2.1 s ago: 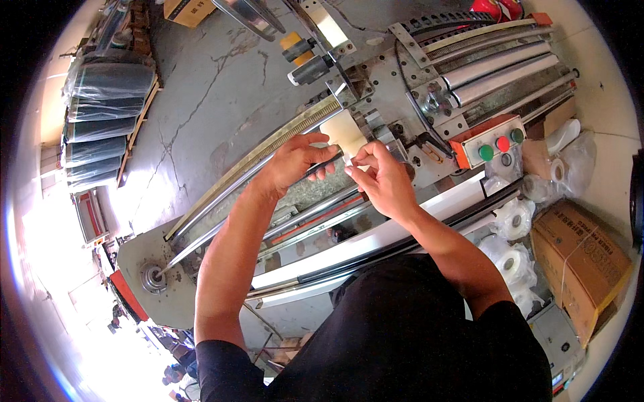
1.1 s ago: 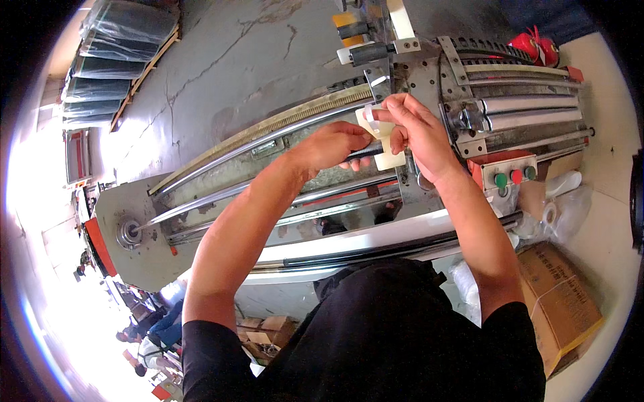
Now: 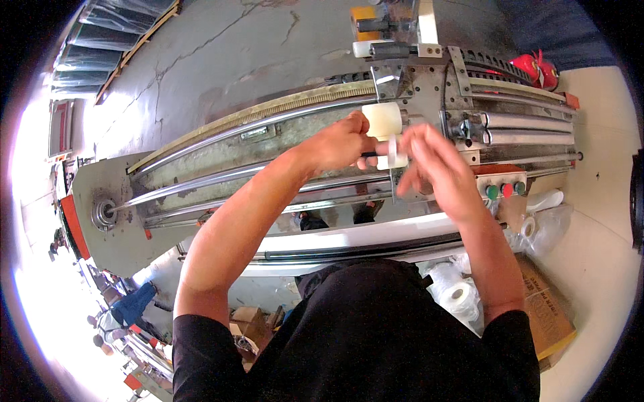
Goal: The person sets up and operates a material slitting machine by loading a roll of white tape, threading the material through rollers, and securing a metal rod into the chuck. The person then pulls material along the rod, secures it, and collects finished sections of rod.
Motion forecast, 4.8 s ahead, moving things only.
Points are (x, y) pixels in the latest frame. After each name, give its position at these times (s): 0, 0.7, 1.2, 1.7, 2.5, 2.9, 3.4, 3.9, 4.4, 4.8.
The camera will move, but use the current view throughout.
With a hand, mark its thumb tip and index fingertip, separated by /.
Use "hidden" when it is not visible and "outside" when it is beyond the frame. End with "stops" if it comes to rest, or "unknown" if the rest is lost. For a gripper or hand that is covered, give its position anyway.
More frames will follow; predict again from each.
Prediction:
silver tape-wrapped rod: (247, 172) (233, 171) (223, 163) (232, 165) (269, 170) (311, 194) (355, 226) (335, 224) stops
metal rod with black sleeve: hidden hidden hidden hidden hidden hidden (339, 265) (339, 265) (311, 256) (295, 264)
small scrap of translucent tape: (392, 150) (389, 183) (427, 202) hidden hidden hidden hidden hidden hidden hidden
left hand: (376, 140)/(370, 140) (391, 150)/(378, 155) (382, 144)/(365, 148) (384, 149)/(366, 153) (169, 176)/(171, 180) (245, 199)/(248, 197) (340, 237)/(342, 235) (305, 245)/(309, 244) (200, 244)/(198, 244) (194, 248)/(197, 253)
right hand: (417, 137)/(402, 145) (374, 174)/(368, 179) (420, 208)/(426, 193) (409, 218)/(406, 205) (350, 153)/(342, 159) (499, 178)/(485, 167) (500, 215)/(495, 214) (475, 227)/(472, 223) (390, 249)/(385, 250) (381, 247)/(377, 250)

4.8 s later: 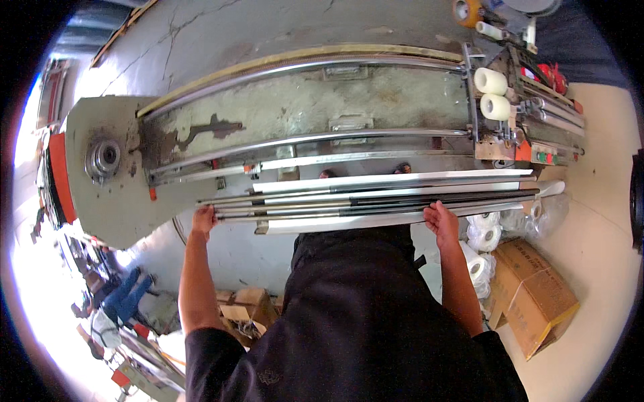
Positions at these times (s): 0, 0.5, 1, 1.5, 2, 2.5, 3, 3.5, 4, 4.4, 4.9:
metal rod with black sleeve: (370, 208) (437, 211) (560, 174) (587, 127) (555, 113) (585, 106) (574, 117) (576, 108) (571, 103) (569, 100) (574, 98)
left hand: (213, 202)/(216, 208) (194, 220)/(202, 223) (346, 199)/(337, 187) (461, 126)/(435, 120) (488, 105)/(459, 106) (503, 111)/(474, 113) (471, 123)/(473, 105) (480, 115)/(475, 100) (469, 107)/(467, 94) (467, 105)/(464, 93) (542, 34)/(539, 24)
right hand: (440, 201)/(432, 206) (452, 204)/(446, 207) (543, 167)/(536, 165) (561, 125)/(556, 129) (556, 134)/(551, 134) (539, 126)/(544, 110) (539, 129)/(540, 115) (541, 122)/(541, 113) (537, 112)/(538, 108) (536, 112)/(534, 103) (534, 118)/(533, 110)

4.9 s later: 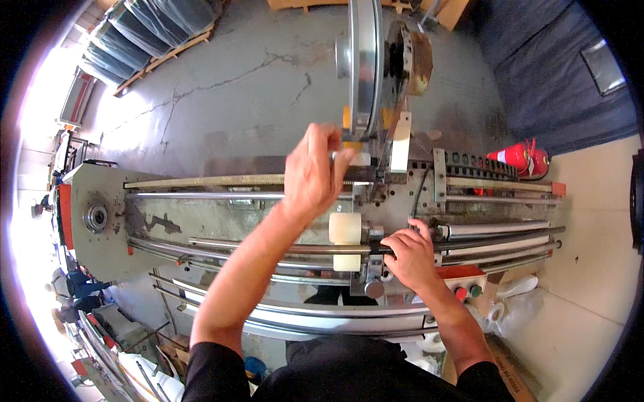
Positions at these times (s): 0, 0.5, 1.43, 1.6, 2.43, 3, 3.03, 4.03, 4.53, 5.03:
metal rod with black sleeve: (377, 248) (375, 256) (376, 264) (375, 266) (376, 267) (377, 269) (376, 268) (372, 243) stops
clear tape strip from the feed reel: hidden hidden hidden hidden (361, 207) (352, 204) (351, 206) (367, 217) (341, 187) (351, 181)
left hand: (346, 149)/(334, 136) (353, 45)/(353, 51) (355, 166)/(350, 156) (362, 170)/(357, 160) (362, 210)/(365, 203) (341, 207)/(342, 203) (341, 207)/(342, 203) (363, 275)/(377, 255) (323, 181)/(322, 179) (336, 159)/(340, 155)
right hand: (389, 252)/(386, 242) (391, 256)/(388, 248) (393, 263)/(389, 257) (392, 265)/(389, 259) (393, 265)/(388, 259) (392, 268)/(387, 261) (391, 268)/(387, 261) (380, 212)/(367, 208) (379, 189)/(367, 192) (371, 194)/(364, 197)

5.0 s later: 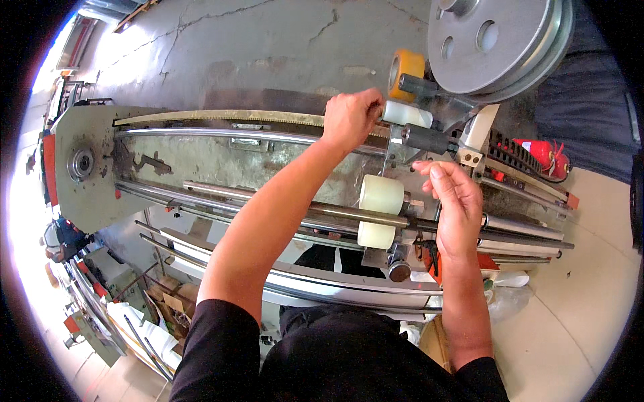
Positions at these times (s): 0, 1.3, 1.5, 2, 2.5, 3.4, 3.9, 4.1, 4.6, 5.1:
metal rod with black sleeve: (408, 222) (412, 223) (412, 223) (410, 246) (408, 242) (419, 227) (416, 237) (416, 243) (413, 245) (406, 226)
clear tape strip from the feed reel: (397, 141) (376, 157) (371, 159) (371, 159) (385, 173) (385, 172) (387, 171) (390, 174) (392, 176) (384, 173)
left hand: (376, 107)/(381, 103) (376, 148)/(373, 153) (367, 152)/(361, 158) (350, 209)/(349, 207) (375, 244)/(370, 241) (369, 217)/(370, 179) (374, 244)/(385, 185) (370, 248)/(386, 194) (375, 242)/(391, 211) (336, 223)/(327, 213)
right hand: (433, 168)/(419, 168) (421, 231)/(424, 215) (418, 232)/(422, 216) (417, 254)/(422, 238) (415, 249)/(419, 233) (424, 236)/(428, 219) (423, 243)/(427, 231) (420, 244)/(428, 233) (374, 249)/(389, 243) (388, 239)/(411, 207)

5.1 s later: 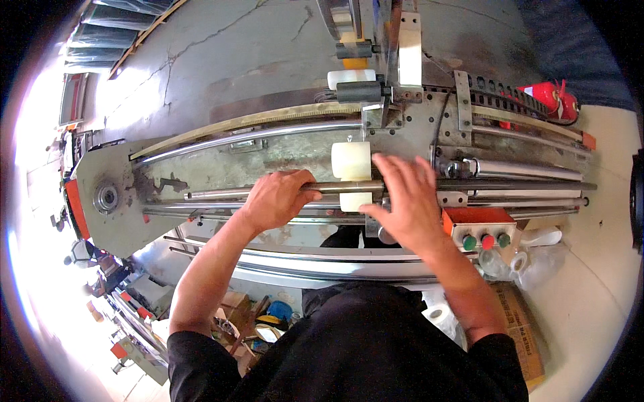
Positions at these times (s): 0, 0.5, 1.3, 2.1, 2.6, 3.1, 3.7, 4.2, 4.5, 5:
metal rod with black sleeve: (387, 186) (398, 180) (405, 169) (402, 167) (384, 171) (316, 182) (253, 172) (265, 169) (263, 168) (258, 168)
left hand: (317, 194)/(309, 187) (331, 202)/(335, 152) (358, 205)/(354, 162) (361, 201)/(358, 156) (345, 208)/(345, 162) (288, 206)/(279, 171) (197, 206)/(180, 176) (198, 209)/(182, 177) (177, 191)/(169, 172) (167, 190)/(162, 181)
right hand: (364, 200)/(380, 163) (425, 187)/(427, 173) (484, 254)/(501, 233) outside (378, 357)/(361, 335) (286, 315)/(283, 304) (293, 285)/(298, 259) (531, 160)/(534, 151) (535, 159)/(540, 147) (532, 167)/(536, 151)

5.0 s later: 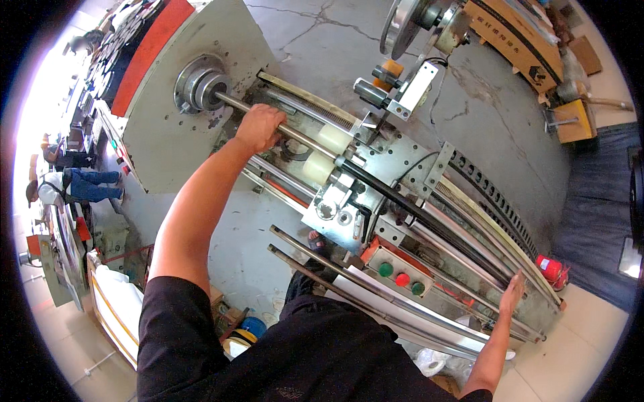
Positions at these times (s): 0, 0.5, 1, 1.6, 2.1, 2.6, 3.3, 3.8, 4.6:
metal rod with black sleeve: (372, 181) (367, 178) (360, 173) (358, 172) (358, 173) (353, 168) (351, 168) (347, 169) (338, 163)
left hand: (275, 134)/(278, 124) (269, 132)/(268, 124) (292, 145)/(294, 135) (259, 125)/(258, 119) (280, 137)/(278, 132) (288, 143)/(286, 136) (289, 150)/(288, 137) (262, 134)/(253, 125) (307, 159)/(305, 146)
right hand: (516, 275)/(521, 269) (501, 270)/(506, 261) (475, 253)/(484, 240) (447, 239)/(457, 225) (447, 238)/(457, 225) (408, 213)/(423, 199) (419, 221)/(435, 210) (415, 216)/(432, 205) (379, 199)/(399, 187)

